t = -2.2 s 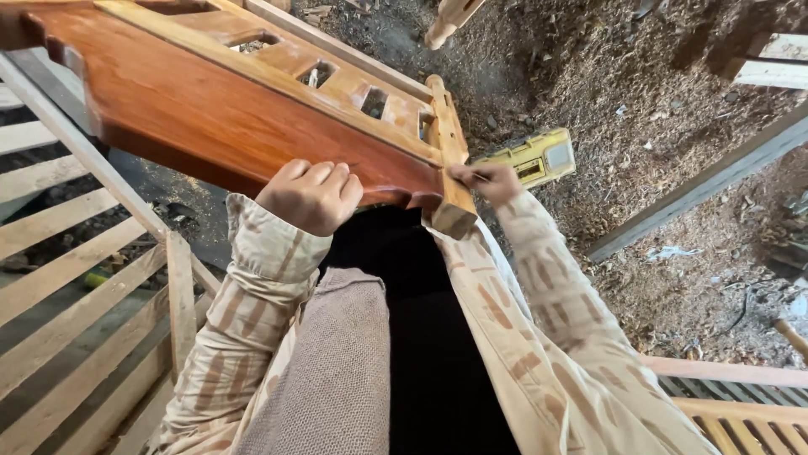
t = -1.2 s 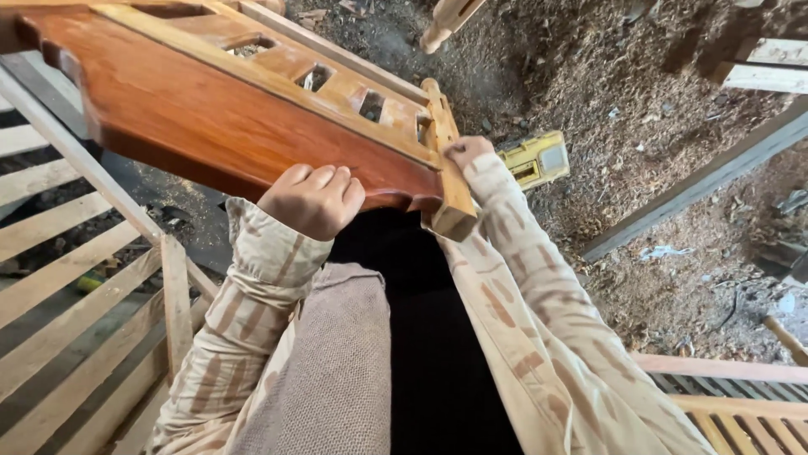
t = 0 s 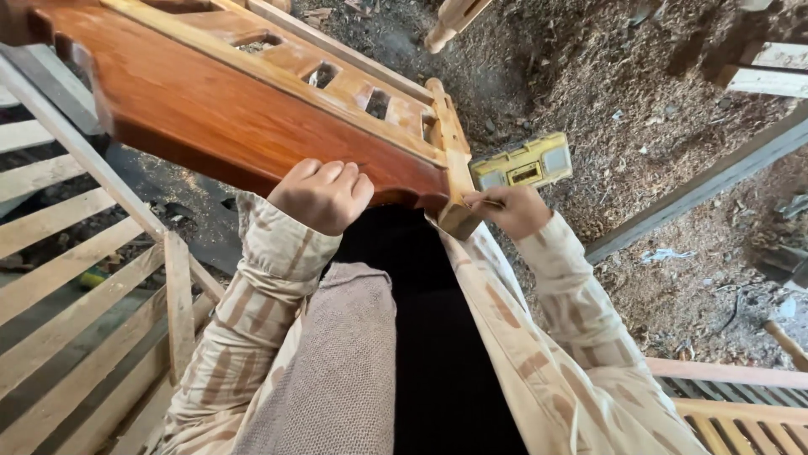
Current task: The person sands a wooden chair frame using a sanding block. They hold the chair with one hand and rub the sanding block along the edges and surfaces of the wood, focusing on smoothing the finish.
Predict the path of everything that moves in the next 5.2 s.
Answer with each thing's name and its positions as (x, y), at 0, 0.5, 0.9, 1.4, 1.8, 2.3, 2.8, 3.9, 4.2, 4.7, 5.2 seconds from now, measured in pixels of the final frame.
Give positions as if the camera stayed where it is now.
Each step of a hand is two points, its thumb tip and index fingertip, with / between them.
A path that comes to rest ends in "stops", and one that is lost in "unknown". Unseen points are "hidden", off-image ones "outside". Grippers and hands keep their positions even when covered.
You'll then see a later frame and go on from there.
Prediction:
wooden chair frame with reddish top rail: (278, 101) (285, 94) (285, 82) (286, 79) (290, 77) (289, 77) (287, 72) (291, 83) (288, 83) (303, 77) (313, 74)
dark sanding block: (487, 202) (488, 204) (478, 180) (493, 199) (493, 191) (491, 187) (485, 178) (465, 145) (469, 157) (481, 171) (480, 154)
left hand: (353, 176)/(354, 190) (360, 171)/(362, 182) (365, 159)/(365, 172) (369, 155)/(366, 170) (371, 154)/(369, 172) (370, 154)/(367, 170) (370, 154)/(369, 166) (369, 166)/(367, 181) (368, 166)/(369, 179) (377, 153)/(378, 169) (391, 156)/(379, 170)
right hand: (465, 206)/(464, 205) (471, 211)/(466, 201) (461, 187)/(463, 181) (472, 201)/(475, 200) (472, 185)/(476, 186) (476, 194)/(472, 187) (471, 184)/(472, 178) (453, 150)/(458, 147) (458, 170)/(462, 165) (469, 170)/(472, 169) (465, 163)/(470, 158)

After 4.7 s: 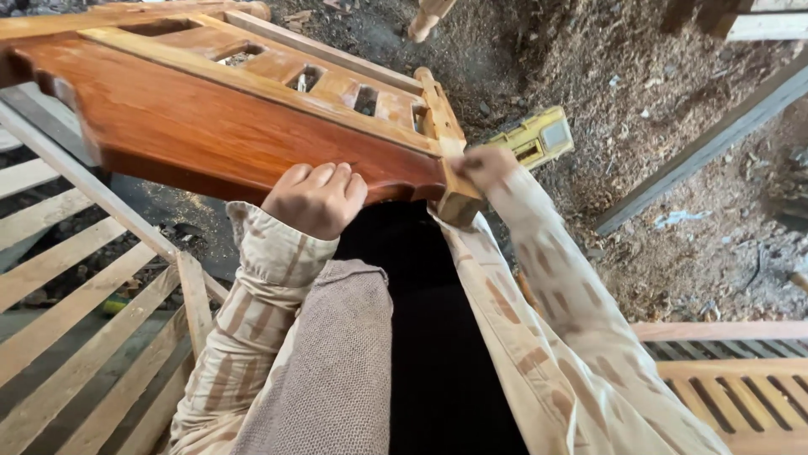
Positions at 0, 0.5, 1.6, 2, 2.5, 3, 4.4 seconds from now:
wooden chair frame with reddish top rail: (265, 107) (272, 105) (299, 108) (307, 106) (313, 110) (325, 118) (388, 50)
dark sanding block: (466, 166) (463, 148) (475, 173) (482, 178) (485, 179) (472, 162) (505, 121)
left hand: (349, 171)/(352, 186) (361, 173)/(352, 187) (369, 177)/(352, 180) (373, 177)/(357, 177) (378, 184)/(360, 176) (360, 191)/(352, 175) (375, 63)/(381, 27)
right hand: (453, 166)/(457, 164) (449, 159)/(453, 153) (456, 182)/(456, 180) (463, 183)/(462, 178) (465, 175)/(467, 171) (461, 154)/(460, 151) (498, 112)/(509, 102)

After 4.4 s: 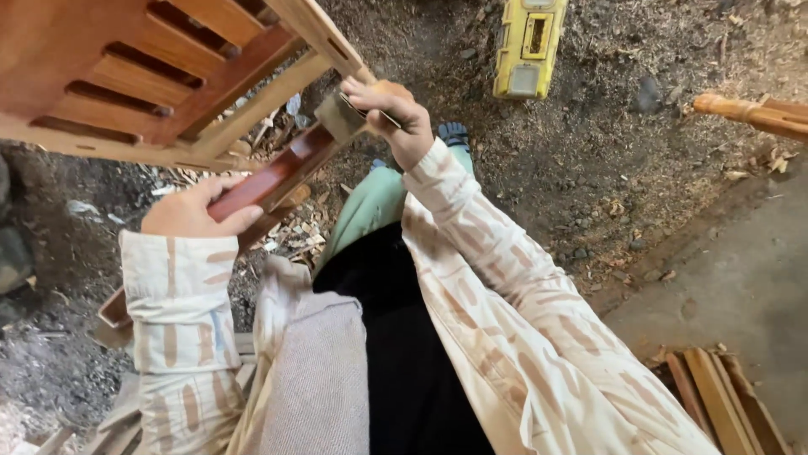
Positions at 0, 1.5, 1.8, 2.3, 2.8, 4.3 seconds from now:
wooden chair frame with reddish top rail: (259, 192) (226, 208) (238, 213) (227, 213) (233, 219) (248, 201)
dark sanding block: (376, 112) (362, 132) (354, 148) (380, 126) (409, 116) (363, 136)
left hand: (255, 210)/(246, 187) (234, 233)/(219, 197) (239, 242)/(232, 202) (231, 233)/(220, 192) (238, 242)/(223, 204) (221, 248)/(226, 189)
right hand: (367, 114)/(357, 104) (353, 148)/(386, 117) (355, 165)/(388, 129) (353, 130)/(392, 97) (403, 121)/(413, 101) (359, 162)/(382, 112)

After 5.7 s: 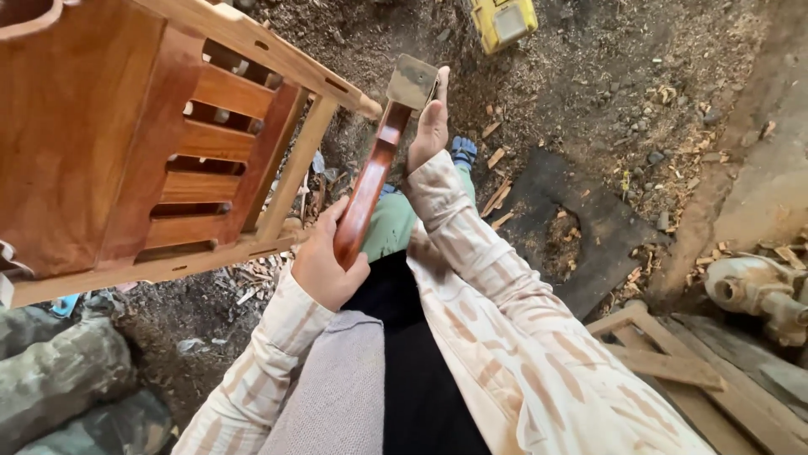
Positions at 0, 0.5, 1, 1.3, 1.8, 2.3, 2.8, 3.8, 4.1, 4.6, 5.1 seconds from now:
dark sanding block: (433, 92) (428, 103) (435, 88) (429, 100) (446, 108) (427, 114) (421, 122) (425, 117) (425, 125) (437, 108) (427, 126)
right hand: (439, 106)/(447, 72) (433, 114)/(441, 76) (440, 119)/(450, 54) (412, 108)/(440, 77) (456, 84)/(450, 87) (430, 104)/(439, 85) (413, 123)/(426, 99) (419, 124)/(425, 101) (419, 138)/(425, 112) (431, 115)/(442, 87) (420, 136)/(428, 110)

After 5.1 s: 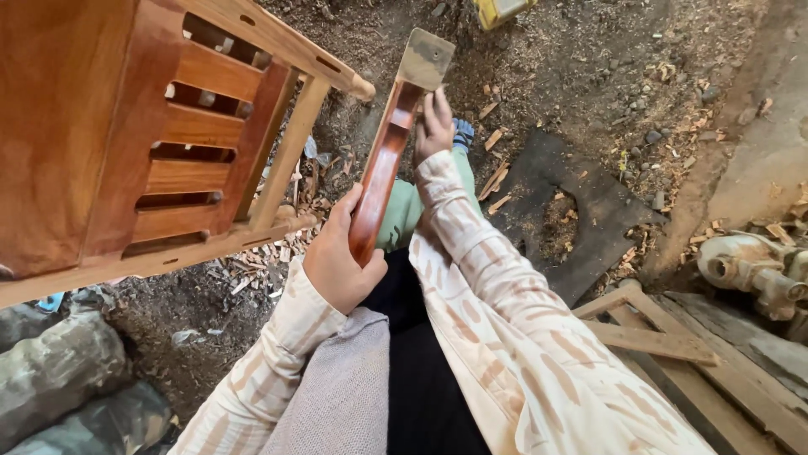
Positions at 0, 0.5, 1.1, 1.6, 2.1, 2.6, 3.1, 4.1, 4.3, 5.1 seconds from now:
dark sanding block: (429, 109) (431, 104) (428, 106) (438, 94) (436, 96) (429, 109) (433, 108) (450, 83) stops
right hand: (421, 119)/(430, 92) (426, 114)/(432, 84) (431, 105)/(438, 81) (430, 88)/(439, 67) (431, 90)/(434, 72) (423, 120)/(424, 89) (424, 105)/(435, 84) (437, 74)/(457, 66) stops

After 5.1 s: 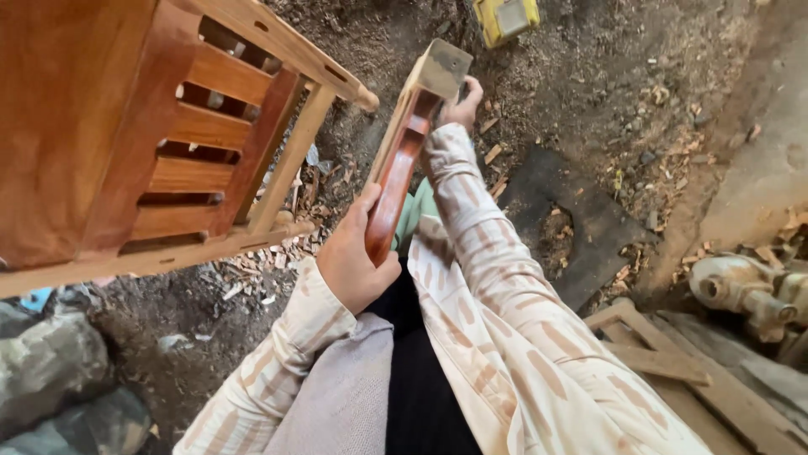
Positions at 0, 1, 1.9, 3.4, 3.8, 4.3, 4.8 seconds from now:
dark sanding block: (462, 95) (460, 108) (455, 102) (442, 110) (450, 105) (462, 64) (444, 101)
left hand: (390, 256)/(376, 187) (397, 256)/(379, 179) (390, 254)/(374, 178) (383, 250)/(368, 174) (380, 252)/(369, 181) (377, 252)/(364, 181) (383, 247)/(367, 171)
right hand: (446, 84)/(463, 79) (454, 96)/(469, 95) (451, 90)/(462, 81) (439, 95)/(443, 93) (446, 96)/(448, 86) (458, 66)/(463, 59) (438, 87)/(436, 89)

